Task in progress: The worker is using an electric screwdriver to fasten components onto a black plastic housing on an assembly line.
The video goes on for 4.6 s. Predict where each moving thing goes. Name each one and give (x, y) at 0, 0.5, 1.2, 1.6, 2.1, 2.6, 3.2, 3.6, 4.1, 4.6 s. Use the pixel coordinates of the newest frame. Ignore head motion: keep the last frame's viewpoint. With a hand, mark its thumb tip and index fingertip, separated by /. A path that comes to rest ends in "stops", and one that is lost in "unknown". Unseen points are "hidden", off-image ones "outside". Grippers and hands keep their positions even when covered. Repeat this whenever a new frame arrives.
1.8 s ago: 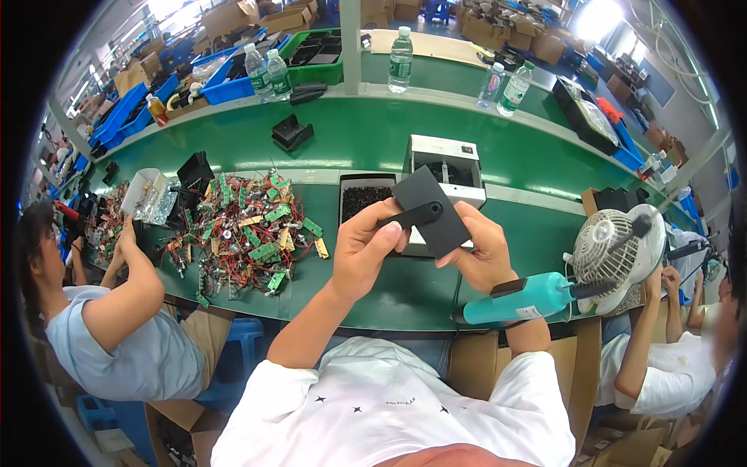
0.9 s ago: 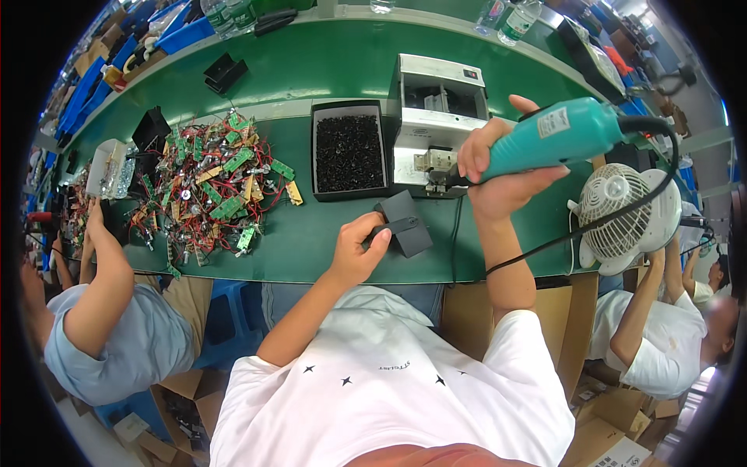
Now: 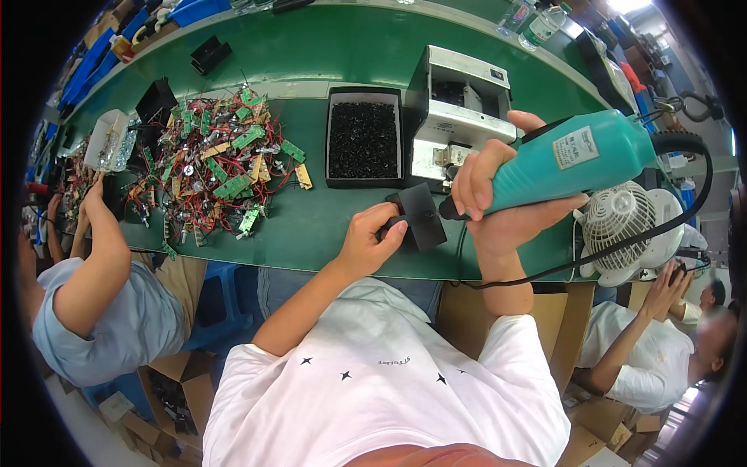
teal electric screwdriver: (554, 163) (539, 166) (506, 209) (563, 150) (534, 140) (549, 158) (523, 161) (522, 141) (542, 152) (529, 153)
black plastic housing with arm: (418, 218) (418, 218) (392, 221) (365, 201) (351, 49) (276, 45) (161, 65) stops
left hand: (401, 226)/(395, 228) (400, 226)/(397, 230) (411, 241)/(387, 186) (346, 211)/(344, 171) (332, 31)/(331, 41) (440, 26)/(447, 1) (490, 164)/(521, 128) (439, 142)/(467, 103) (403, 130)/(433, 82) (359, 117)/(388, 60)
right hand: (601, 204)/(505, 107) (588, 214)/(473, 138) (526, 227)/(497, 168) (553, 168)/(575, 148) (512, 159)/(551, 150) (538, 180)/(561, 159) (572, 180)/(572, 162) (566, 176)/(566, 159) (568, 177)/(569, 160) (575, 181)/(571, 161)

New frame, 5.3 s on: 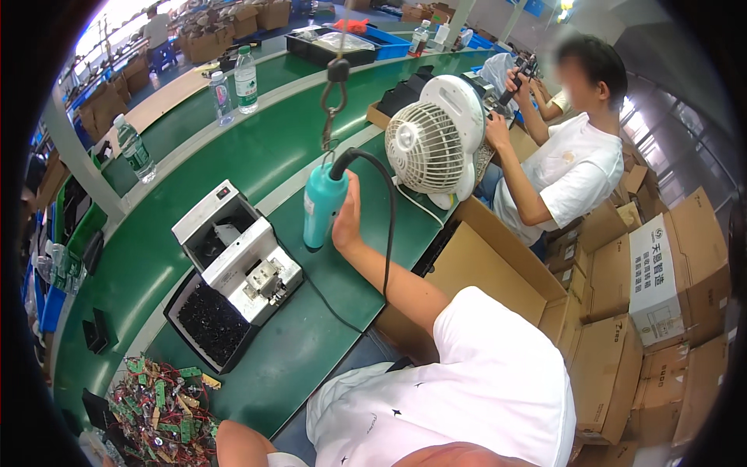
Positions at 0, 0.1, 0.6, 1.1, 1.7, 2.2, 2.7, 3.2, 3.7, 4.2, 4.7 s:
teal electric screwdriver: (323, 204) (324, 203) (330, 191) (311, 212) (323, 204) (330, 198) (325, 204) (329, 198) stops
black plastic housing with arm: hidden hidden hidden hidden hidden hidden hidden (374, 80) (373, 77) (253, 98) (176, 291)
left hand: (158, 383)/(140, 362) (151, 386)/(133, 365) (137, 432)/(111, 406) (199, 311)/(190, 298) (289, 350)/(288, 343) (306, 335)/(300, 342) (307, 345)/(301, 352) (306, 347)/(302, 359) (306, 351)/(304, 364) (299, 330)/(295, 324) (212, 265)/(171, 240)
right hand: (344, 186)/(335, 168) (344, 188)/(336, 170) (349, 186)/(337, 169) (357, 176)/(342, 163) (339, 181)/(333, 166) (341, 187)/(328, 169) (331, 185)/(330, 171) (293, 160)/(297, 144) (363, 87)/(373, 86) (285, 115)/(279, 114) (235, 226)/(206, 184)

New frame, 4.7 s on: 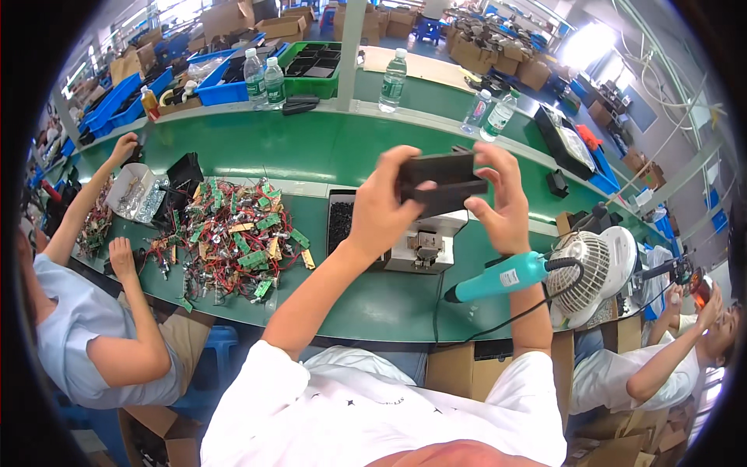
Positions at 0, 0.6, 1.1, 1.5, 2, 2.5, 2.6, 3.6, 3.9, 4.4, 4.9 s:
teal electric screwdriver: (500, 278) (500, 278) (500, 278) (517, 236) (489, 212) (497, 222) (498, 230) (486, 255) (537, 260) (511, 228) (511, 228)
black plastic housing with arm: (441, 183) (443, 200) (420, 233) (401, 282) (393, 278) (390, 281) (391, 280) (399, 282) (379, 265) (344, 153) (295, 148)
black plastic housing with arm: (558, 183) (558, 183) (558, 183) (558, 183) (558, 183) (558, 183) (558, 183) (558, 183) (558, 183) (558, 183) (461, 147)
left hand: (428, 199)/(422, 159) (399, 207)/(400, 198) (383, 255)/(377, 258) (387, 296)/(378, 300) (383, 287)/(375, 294) (384, 288)/(374, 294) (384, 288)/(374, 294) (401, 310)/(386, 276) (348, 275)/(335, 246) (327, 130)/(320, 135) (387, 151)/(391, 143)
right hand: (469, 195)/(477, 158) (424, 245)/(428, 223) (485, 242)/(477, 222) (518, 255)/(485, 213) (490, 231)/(460, 192) (510, 240)/(458, 197) (513, 247)/(456, 197) (487, 289)/(432, 238) (544, 281)/(509, 239) (485, 164)/(476, 161) (454, 156)/(449, 153)

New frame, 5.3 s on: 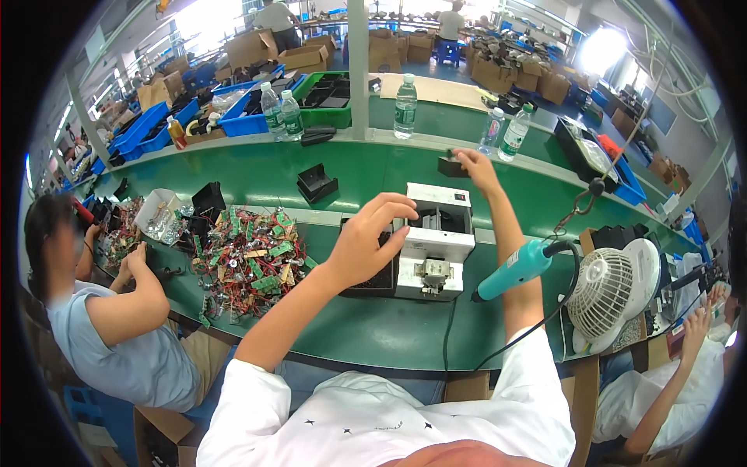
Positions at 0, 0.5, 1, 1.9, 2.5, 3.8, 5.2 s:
teal electric screwdriver: (512, 272) (512, 272) (512, 272) (512, 272) (493, 283) (478, 234) (504, 274)
black plastic housing with arm: (453, 166) (412, 248) (420, 242) (394, 241) (377, 317) (404, 323) (416, 303)
left hand: (405, 228)/(414, 214) (417, 221)/(414, 220) (400, 256)/(392, 260) (388, 260)/(376, 268) (370, 318)/(361, 325) (390, 325)/(386, 326) (399, 321)/(380, 299)
right hand: (461, 156)/(456, 155) (444, 220)/(451, 173) (425, 277)/(425, 251) (413, 277)/(417, 261) (485, 307)/(463, 261) (494, 250)/(449, 212) (530, 302)/(480, 234)

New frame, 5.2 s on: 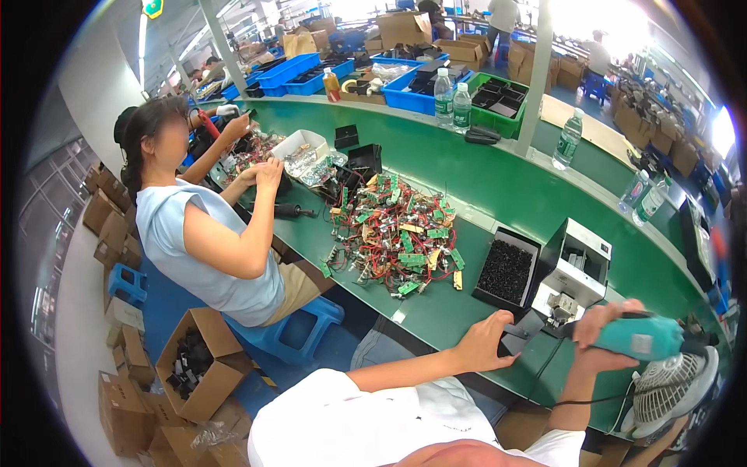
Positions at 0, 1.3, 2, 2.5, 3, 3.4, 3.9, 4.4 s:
black plastic housing with arm: (522, 332) (396, 150) stops
black plastic housing with arm: hidden hidden hidden hidden (667, 296) (667, 296) (667, 296) (655, 277)
left hand: (518, 343)/(515, 317) (527, 210)/(523, 192) (501, 349)/(490, 347) (502, 350)/(492, 346) (499, 352)/(490, 349) (498, 358)/(492, 355) (488, 346)/(481, 345) (483, 343)/(475, 342)
right hand: (638, 368)/(626, 297) (628, 346)/(639, 312) (623, 336)/(637, 303) (646, 338)/(648, 305) (641, 343)/(644, 310) (639, 355)/(645, 320) (620, 289)/(632, 284) (642, 284)/(656, 274)

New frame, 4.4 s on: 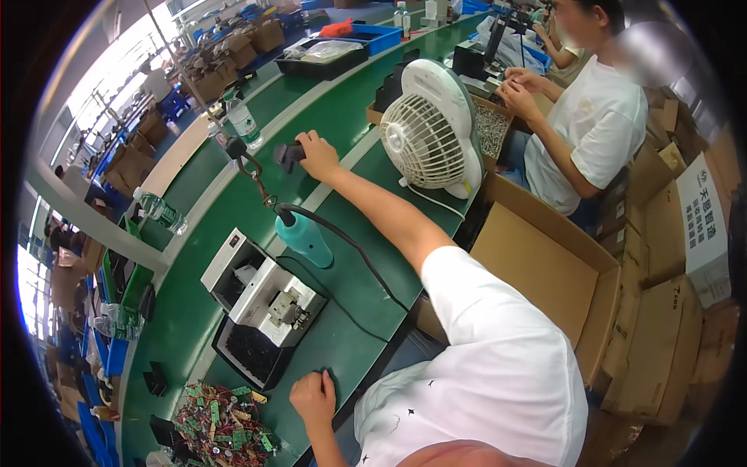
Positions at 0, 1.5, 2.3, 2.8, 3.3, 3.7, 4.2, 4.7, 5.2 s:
teal electric screwdriver: (305, 238) (305, 238) (289, 244) (260, 269) (271, 285) (257, 302) (268, 317) (313, 200) (313, 201)
black plastic housing with arm: (289, 154) (230, 435) (281, 377) (281, 378) (283, 380) (279, 381) (290, 407) (281, 405) (188, 378)
left hand: (322, 377)/(320, 385) (275, 386)/(279, 391) (312, 360)/(314, 365) (317, 359)/(317, 366) (318, 359)/(318, 365) (316, 358)/(316, 364) (327, 350)/(299, 352) (328, 357)/(292, 355) (195, 346)/(189, 343)
right hand: (306, 159)/(301, 139) (306, 388)/(290, 373) (317, 237)/(252, 246) (282, 265)/(234, 267) (299, 265)/(230, 290) (288, 289)/(231, 310) (285, 309)/(241, 316) (349, 190)/(284, 185) (311, 210)/(307, 182)

